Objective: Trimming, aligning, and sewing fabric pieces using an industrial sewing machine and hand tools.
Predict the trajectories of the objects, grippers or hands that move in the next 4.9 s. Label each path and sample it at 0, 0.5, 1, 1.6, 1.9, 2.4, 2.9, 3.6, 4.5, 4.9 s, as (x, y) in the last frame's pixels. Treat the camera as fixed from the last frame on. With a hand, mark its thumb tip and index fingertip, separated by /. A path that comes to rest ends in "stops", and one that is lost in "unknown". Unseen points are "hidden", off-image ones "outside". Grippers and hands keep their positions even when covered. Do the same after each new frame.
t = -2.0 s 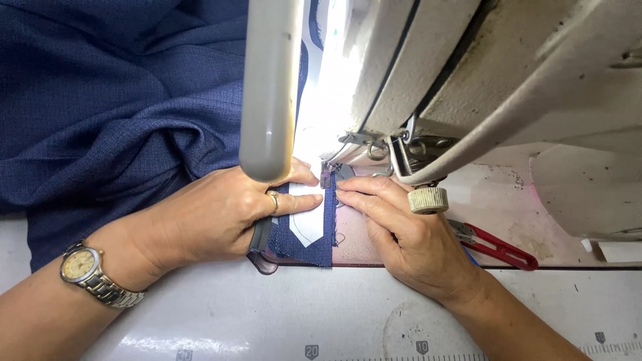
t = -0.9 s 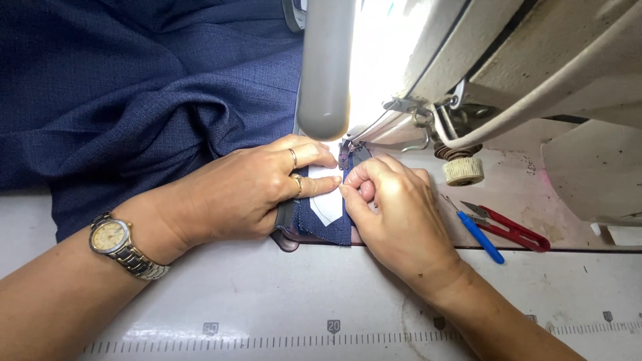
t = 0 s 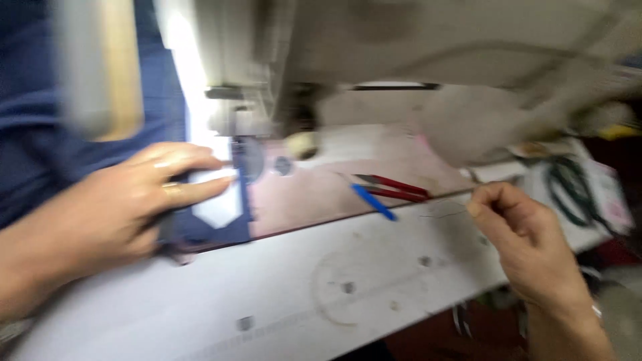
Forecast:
navy blue fabric garment: (45, 130) (34, 256) (38, 98) (65, 109) (71, 112) stops
white pointed paper template: (213, 170) (6, 218) (247, 174) (252, 180) (252, 179) (253, 179) (250, 173) (249, 170) stops
left hand: (173, 213)/(229, 183) (62, 257)/(103, 185) (219, 209)/(266, 185) (212, 201)/(264, 180) (215, 196)/(265, 177) (225, 204)/(268, 184) (224, 192)/(263, 179) (208, 193)/(261, 180) (218, 202)/(266, 186) (215, 191)/(262, 184)
right hand: (473, 205)/(475, 211) (433, 210)/(428, 212) (329, 215)/(356, 223) (302, 190)/(301, 188) (302, 186)/(296, 182) (296, 188)/(274, 179) (296, 188)/(275, 174) (301, 178)/(284, 168) (297, 189)/(274, 178) (297, 186)/(275, 173)

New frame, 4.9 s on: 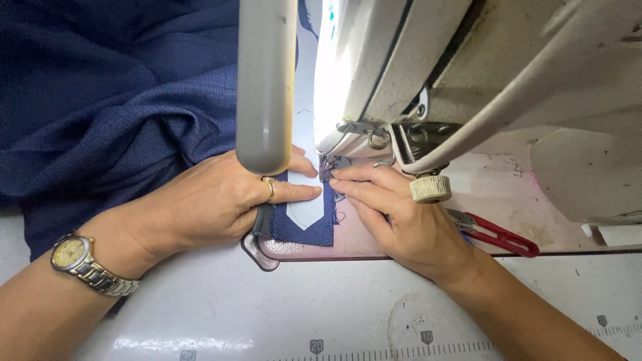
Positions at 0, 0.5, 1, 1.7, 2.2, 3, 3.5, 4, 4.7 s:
left hand: (268, 195)/(318, 193) (256, 197)/(316, 199) (266, 211)/(316, 204) (270, 221)/(318, 205) (290, 232)/(316, 207) (300, 219)/(313, 206) (303, 221)/(315, 211) (302, 224)/(316, 213) (295, 223)/(317, 205)
right hand: (354, 198)/(332, 182) (362, 197)/(338, 189) (369, 210)/(344, 211) (360, 209)/(329, 200) (366, 206)/(335, 204) (369, 216)/(338, 217) (366, 219)/(335, 220) (365, 218)/(334, 219) (365, 210)/(332, 209)

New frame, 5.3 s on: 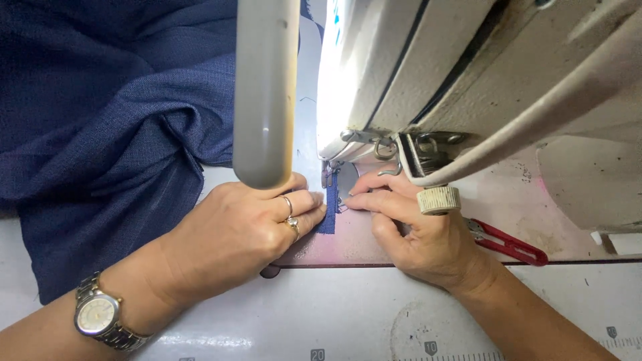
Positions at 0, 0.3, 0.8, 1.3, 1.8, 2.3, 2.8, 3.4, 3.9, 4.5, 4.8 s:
white pointed paper template: (306, 160) (306, 161) (306, 162) (306, 161) (306, 161) (308, 157) (307, 147) stops
left hand: (306, 226)/(317, 205) (305, 226)/(319, 207) (308, 227)/(316, 210) (308, 225)/(313, 212) (307, 224)/(319, 209) (302, 222)/(319, 203) (290, 216)/(319, 193) (306, 214)/(314, 195) (291, 232)/(325, 200) (289, 229)/(326, 197) (274, 238)/(323, 193)
right hand: (383, 205)/(351, 202) (381, 208)/(349, 206) (379, 210)/(346, 206) (381, 208)/(347, 206) (369, 216)/(333, 212) (370, 210)/(335, 207) (370, 204)/(336, 194) (379, 201)/(347, 191) (377, 205)/(342, 197) stops

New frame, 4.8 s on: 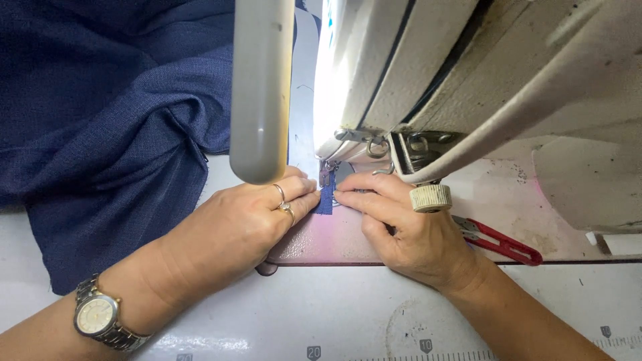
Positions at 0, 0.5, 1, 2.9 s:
navy blue fabric garment: (140, 101) (139, 102) (140, 102) (122, 96)
left hand: (271, 238)/(319, 194) (276, 234)/(321, 194) (283, 232)/(320, 196) (298, 225)/(322, 201)
right hand: (371, 206)/(338, 198) (369, 207)/(337, 199) (368, 208)/(333, 196) outside

